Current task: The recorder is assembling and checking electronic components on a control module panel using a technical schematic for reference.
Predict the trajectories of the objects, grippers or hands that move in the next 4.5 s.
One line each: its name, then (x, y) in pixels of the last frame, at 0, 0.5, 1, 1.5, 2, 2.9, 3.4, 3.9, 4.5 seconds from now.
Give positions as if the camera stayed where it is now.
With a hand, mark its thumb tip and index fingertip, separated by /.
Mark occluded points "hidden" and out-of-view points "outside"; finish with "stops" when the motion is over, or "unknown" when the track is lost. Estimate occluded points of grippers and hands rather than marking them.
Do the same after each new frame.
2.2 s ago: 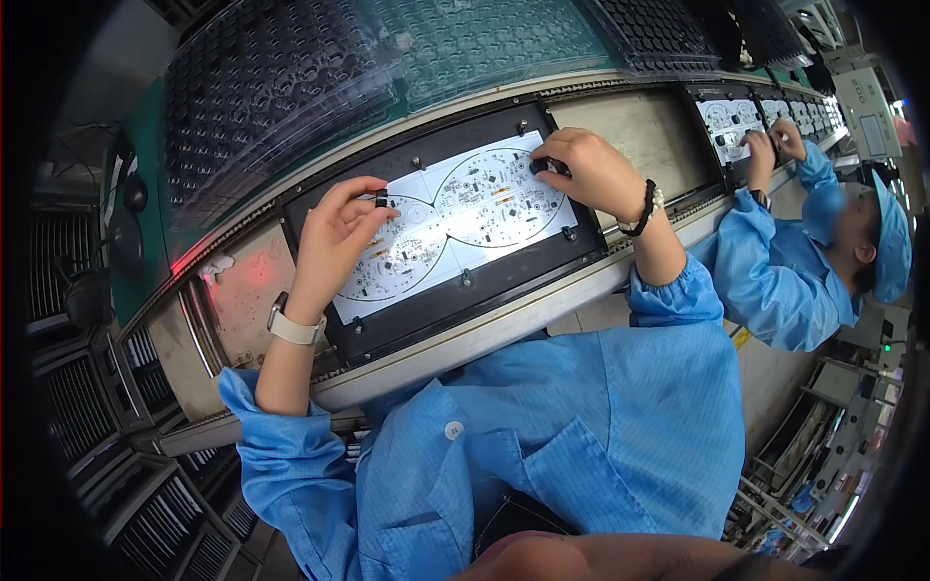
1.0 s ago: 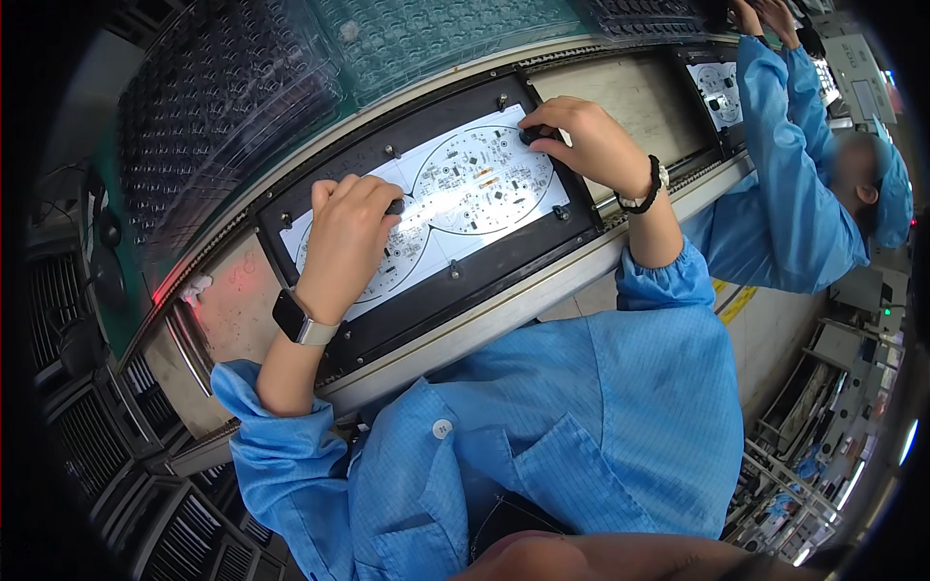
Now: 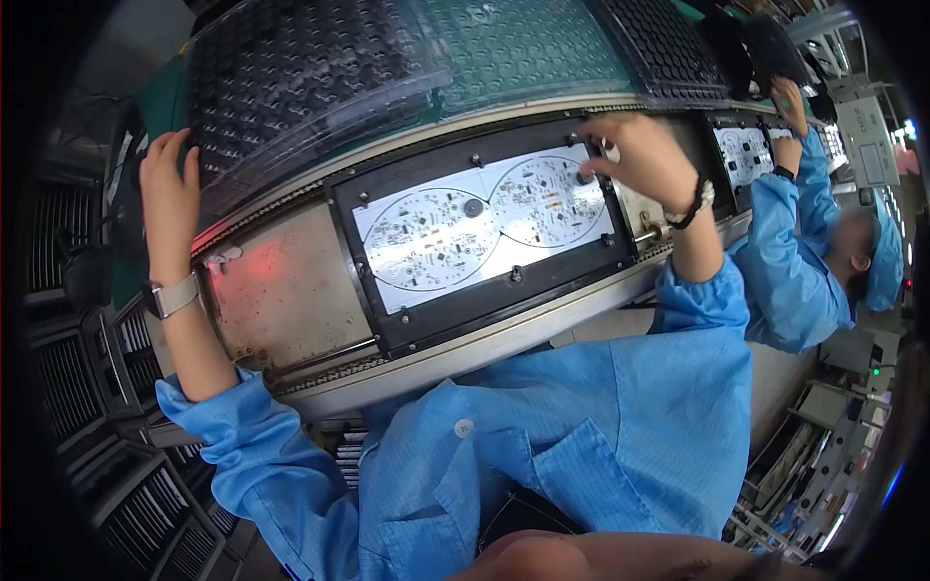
small round black component: hidden (202, 179) (360, 262) (392, 271) (391, 269) (390, 264) (390, 264) (390, 264) hidden
small round black component: hidden hidden (237, 33) (476, 168) (514, 225) (527, 225) (530, 220) (503, 217) hidden
left hand: (189, 144)/(184, 124) (198, 196)/(197, 168) (355, 273)/(351, 243) (382, 284)/(395, 265) (382, 284)/(403, 262) (293, 369)/(285, 345) (296, 379)/(289, 361) (285, 384)/(276, 367) (515, 576)/outside
right hand: (587, 163)/(586, 134) (268, 34)/(263, 31) (241, 30)/(233, 22) (493, 181)/(473, 158) (527, 238)/(512, 213) (541, 235)/(519, 219) (542, 230)/(526, 213) (519, 221)/(492, 194) (408, 456)/(393, 461)

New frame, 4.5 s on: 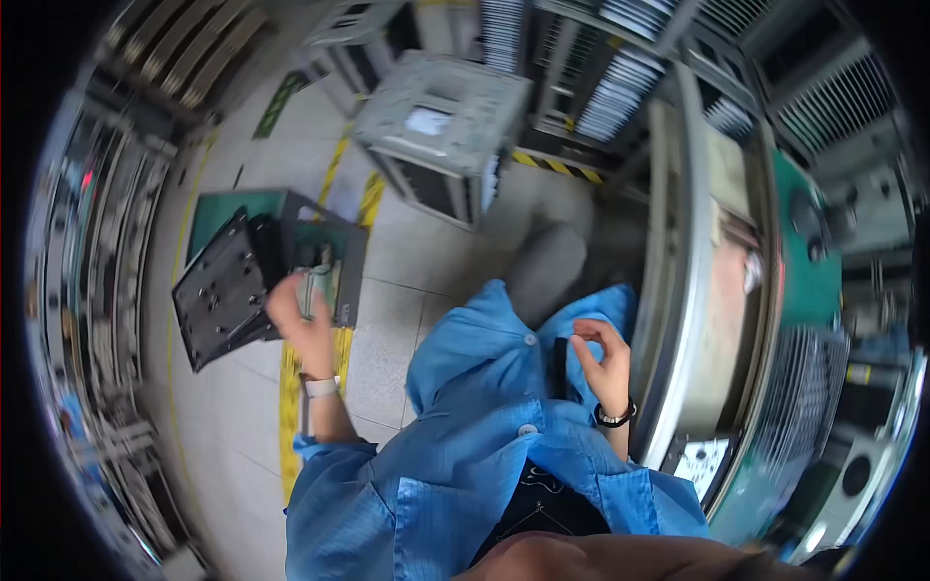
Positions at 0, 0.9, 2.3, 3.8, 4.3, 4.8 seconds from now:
black rectangular carrier tray: (221, 288) (238, 323) (266, 348) (444, 113) (443, 114) (450, 123)
black rectangular carrier tray: hidden (301, 297) (333, 346) (482, 144) (487, 131) (487, 131)
left hand: (311, 292)/(299, 277) (249, 376)/(261, 365) (245, 441)/(251, 431) (313, 310)/(321, 317) (325, 296)/(332, 299) (353, 161)/(365, 157)
right hand: (575, 340)/(579, 323) (276, 323)/(287, 314) (279, 296)/(293, 304) (552, 131)/(557, 124) (560, 137)/(564, 131) (543, 115)/(555, 113)

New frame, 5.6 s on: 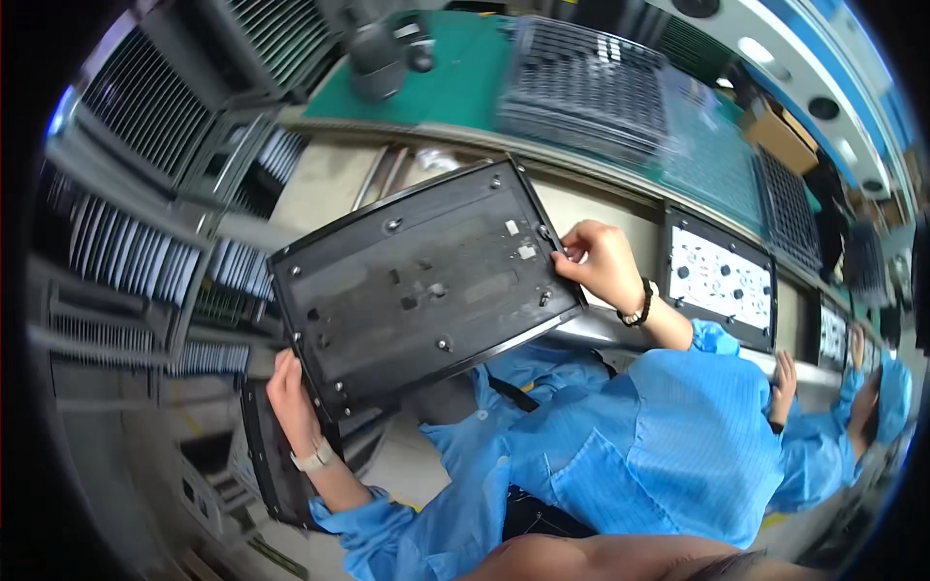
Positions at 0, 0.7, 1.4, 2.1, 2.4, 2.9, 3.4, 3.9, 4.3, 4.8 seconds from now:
black rectangular carrier tray: (424, 288) (473, 230) (479, 227) (492, 232) (489, 230) (534, 244) stops
white circuit board panel: hidden hidden hidden hidden hidden (86, 254) (89, 243) (240, 263) (398, 183) (414, 171)
left hand: (295, 361)/(303, 349) (350, 213)/(357, 211) (364, 211)/(371, 209) (383, 217)/(386, 219) (384, 216)/(388, 220) (107, 216)/(97, 208) (99, 261)/(91, 255) (234, 317)/(231, 296) (430, 262)/(429, 239) (437, 281)/(439, 264)
right hand: (557, 257)/(569, 250) (573, 276)/(587, 274) (579, 273)/(591, 271) (598, 273)/(609, 270) (596, 274)/(606, 272) (635, 236)/(634, 237) (622, 193)/(627, 206) (398, 174)/(399, 210) (416, 154)/(403, 156) (434, 140)/(421, 136)

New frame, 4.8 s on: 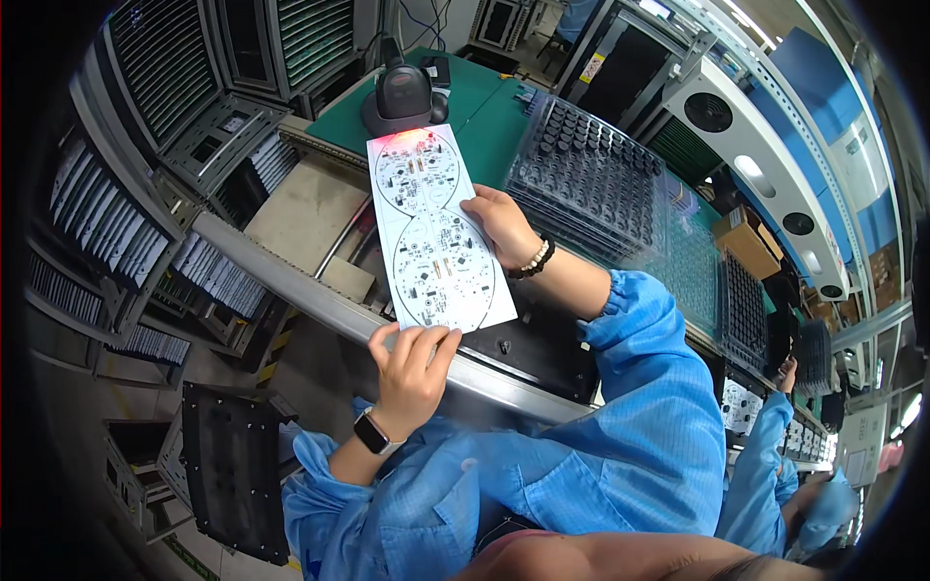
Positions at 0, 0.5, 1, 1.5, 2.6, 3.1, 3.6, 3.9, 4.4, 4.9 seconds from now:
white circuit board panel: (434, 228) (433, 231) (534, 282) (563, 312) (606, 304) stops
left hand: (444, 350)/(452, 334) (443, 353)/(454, 339) (395, 349)/(405, 343) (448, 313)/(446, 284) (430, 323)/(441, 303) (474, 246)/(479, 222) (468, 251)/(463, 237) (528, 373)/(541, 348) (548, 294)/(546, 290) (522, 147)/(528, 136)
right hand: (462, 201)/(447, 192) (460, 202)/(445, 196) (577, 294)/(557, 263) (565, 342)/(554, 329) (592, 391)/(603, 367) (615, 318)/(623, 306) (599, 309)/(611, 309) (550, 287)/(558, 276) (554, 239)/(575, 245) (542, 148)/(546, 134)

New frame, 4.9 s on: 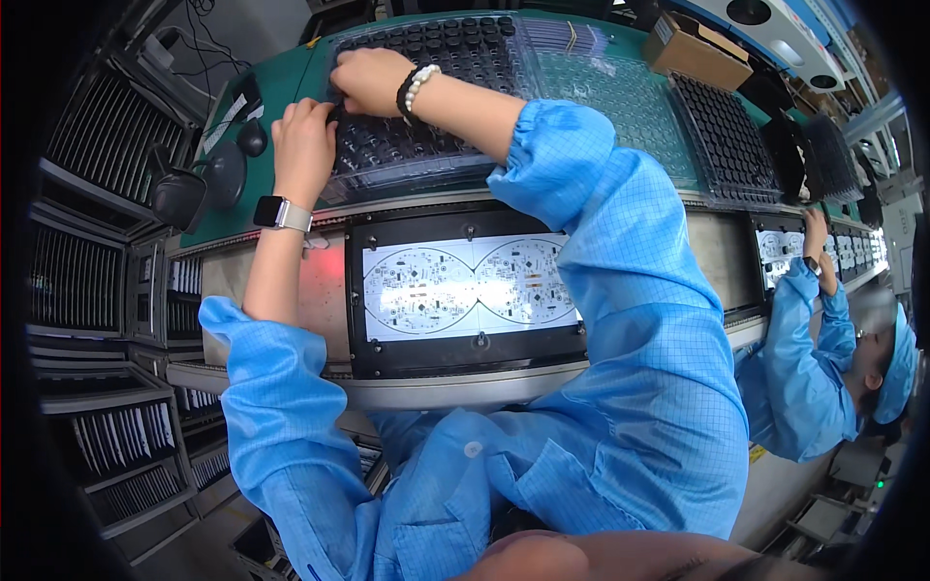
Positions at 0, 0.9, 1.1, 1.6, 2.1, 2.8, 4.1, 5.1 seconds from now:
small round black component: (333, 113) (405, 242) (422, 253) (436, 261) (438, 262) (460, 274) stops
small round black component: hidden hidden hidden hidden hidden hidden (289, 117) (358, 288)
small round black component: hidden hidden hidden hidden hidden hidden (312, 102) (499, 297)
left hand: (330, 124)/(328, 108) (399, 249)/(406, 223) (413, 261)/(423, 238) (426, 268)/(439, 247) (428, 267)/(441, 248) (449, 282)/(461, 270) (294, 120)/(286, 108) (354, 297)/(358, 275)
right hand: (352, 106)/(348, 87) (581, 269)/(571, 247) (581, 276)/(569, 250) (580, 274)/(570, 252) (579, 275)/(570, 253) (591, 265)/(586, 229) (318, 113)/(314, 97) (511, 308)/(505, 290)

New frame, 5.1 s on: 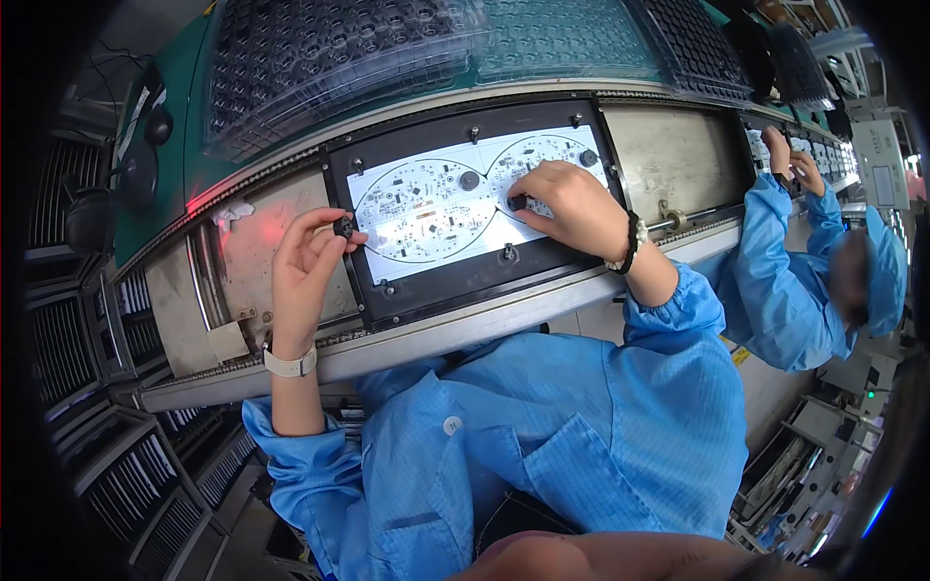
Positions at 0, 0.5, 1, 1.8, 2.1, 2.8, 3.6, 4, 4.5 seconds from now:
black rectangular carrier tray: hidden hidden hidden hidden (280, 538) (322, 511) (305, 532) (235, 398) (244, 261)
small round black component: (344, 227) (365, 236) (380, 240) (395, 224) stops
left hand: (340, 239)/(339, 212) (362, 248)/(363, 224) (368, 254)/(381, 232) (286, 449)/(244, 433) unknown
right hand: (525, 214)/(516, 194) (519, 217)/(509, 185) (513, 213)/(507, 188) (453, 354)/(431, 333) (346, 468)/(330, 464) (274, 454)/(268, 443) (304, 478)/(295, 463) (296, 343)/(297, 320) (340, 247)/(354, 226)

